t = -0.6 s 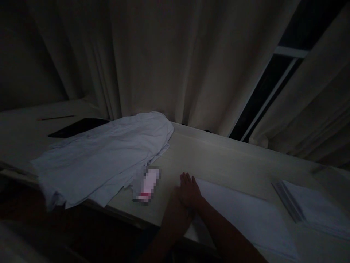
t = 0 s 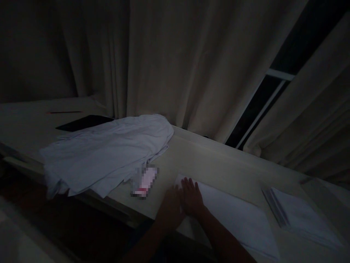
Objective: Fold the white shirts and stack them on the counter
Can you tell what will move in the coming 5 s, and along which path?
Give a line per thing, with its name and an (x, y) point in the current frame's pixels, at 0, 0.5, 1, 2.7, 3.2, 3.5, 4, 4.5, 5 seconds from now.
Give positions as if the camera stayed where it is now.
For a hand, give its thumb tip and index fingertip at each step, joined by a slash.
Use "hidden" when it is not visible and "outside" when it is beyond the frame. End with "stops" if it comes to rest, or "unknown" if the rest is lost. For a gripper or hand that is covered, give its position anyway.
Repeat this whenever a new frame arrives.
left hand: (186, 210)/(183, 190) (186, 209)/(183, 189) (180, 219)/(176, 198) (192, 199)/(187, 184) (193, 201)/(188, 184) (193, 203)/(191, 188) (243, 238)/(246, 222) outside outside
right hand: (181, 191)/(182, 182) (175, 186)/(176, 178) (175, 185)/(175, 177) (199, 218)/(201, 200) (236, 230)/(239, 214) (264, 248)/(271, 235) (283, 252)/(283, 242) (260, 220)/(265, 214) (250, 205)/(260, 204)

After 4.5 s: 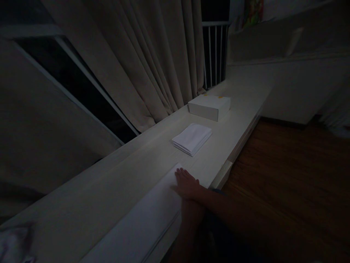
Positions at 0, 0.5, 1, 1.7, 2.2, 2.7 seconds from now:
white folded shirt: (149, 222) (149, 222) (149, 222) (145, 222) (140, 228) (134, 233)
left hand: (202, 195)/(200, 181) (204, 197)/(200, 182) (194, 200)/(194, 188) (162, 209)/(153, 197) (151, 222)/(151, 210) (151, 229)/(150, 214)
right hand: (172, 187)/(176, 172) (165, 182)/(172, 166) (168, 180)/(171, 167) (176, 172)/(182, 163) (179, 177)/(181, 174) (175, 175)/(176, 171)

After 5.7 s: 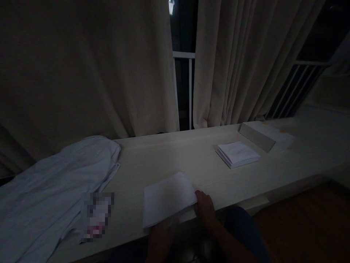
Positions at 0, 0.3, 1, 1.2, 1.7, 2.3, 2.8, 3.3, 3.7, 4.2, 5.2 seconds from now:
left hand: (174, 220)/(173, 216) (147, 219)/(146, 218) (158, 215)/(150, 207) (154, 218)/(151, 211) (171, 198)/(163, 188) (171, 201)/(163, 189) (172, 202)/(163, 189) (173, 202)/(163, 189) (172, 202)/(164, 189) (173, 202)/(163, 189) (171, 198)/(164, 185)
right hand: (200, 202)/(196, 195) (198, 203)/(196, 194) (201, 201)/(197, 197) (202, 205)/(198, 196) (187, 173)/(187, 173) (178, 169)/(185, 176) (185, 178)/(192, 184) unknown

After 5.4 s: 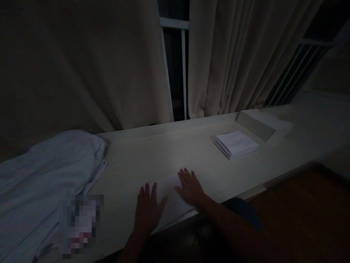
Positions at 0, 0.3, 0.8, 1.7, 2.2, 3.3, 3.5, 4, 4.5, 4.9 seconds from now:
white folded shirt: (170, 200) (170, 200) (170, 200) (176, 188) (177, 187) (174, 184) (175, 184) (175, 184) (175, 184) (179, 183)
left hand: (165, 199)/(155, 185) (165, 198)/(154, 185) (166, 198)/(156, 185) (150, 176)/(146, 178) (157, 183)/(150, 187) (156, 186)/(152, 189) (163, 184)/(161, 182) (177, 188)/(167, 174) (176, 193)/(168, 178) (181, 191)/(167, 177)
right hand: (176, 187)/(178, 173) (176, 188)/(178, 174) (186, 194)/(183, 181) (189, 163)/(192, 163) (191, 167)/(196, 165) (185, 189)/(182, 177) (184, 189)/(181, 177) (184, 190)/(181, 177) (170, 191)/(167, 178) (193, 166)/(193, 160)

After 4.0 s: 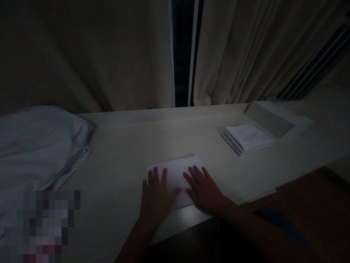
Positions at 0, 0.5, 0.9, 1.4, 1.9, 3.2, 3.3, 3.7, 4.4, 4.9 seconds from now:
white folded shirt: (175, 184) (175, 184) (182, 183) (183, 183) (184, 185) (183, 188) (183, 189) (187, 194) (176, 164) (175, 165)
left hand: (179, 189)/(166, 170) (176, 193)/(168, 174) (183, 193)/(166, 173) (183, 195)/(167, 174) unknown
right hand: (188, 191)/(184, 175) (169, 192)/(167, 175) (199, 161)/(199, 154) (200, 159)/(200, 160) (201, 157)/(202, 161) (198, 165)/(199, 164) (199, 166)/(199, 163) (199, 164)/(197, 157) (207, 165)/(201, 165) (201, 159)/(201, 159)

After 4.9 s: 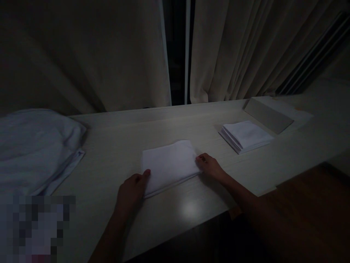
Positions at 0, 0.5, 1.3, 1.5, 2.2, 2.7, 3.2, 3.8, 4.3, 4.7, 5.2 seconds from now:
white folded shirt: (170, 167) (168, 167) (170, 168) (171, 167) (171, 165) (172, 169) (171, 170) (174, 176) (174, 178) (173, 177) (181, 175)
left hand: (149, 173)/(146, 185) (151, 175)/(148, 185) (152, 172)/(146, 170) (172, 184)/(168, 167) unknown
right hand: (197, 159)/(199, 159) (200, 171)/(198, 160) (200, 174)/(195, 167) (202, 176)/(197, 168) (196, 170)/(196, 154) (190, 162)/(193, 149) (186, 162)/(190, 150) (187, 168)/(191, 156) (181, 168)/(186, 153) (181, 168)/(186, 153) (206, 157)/(204, 150)

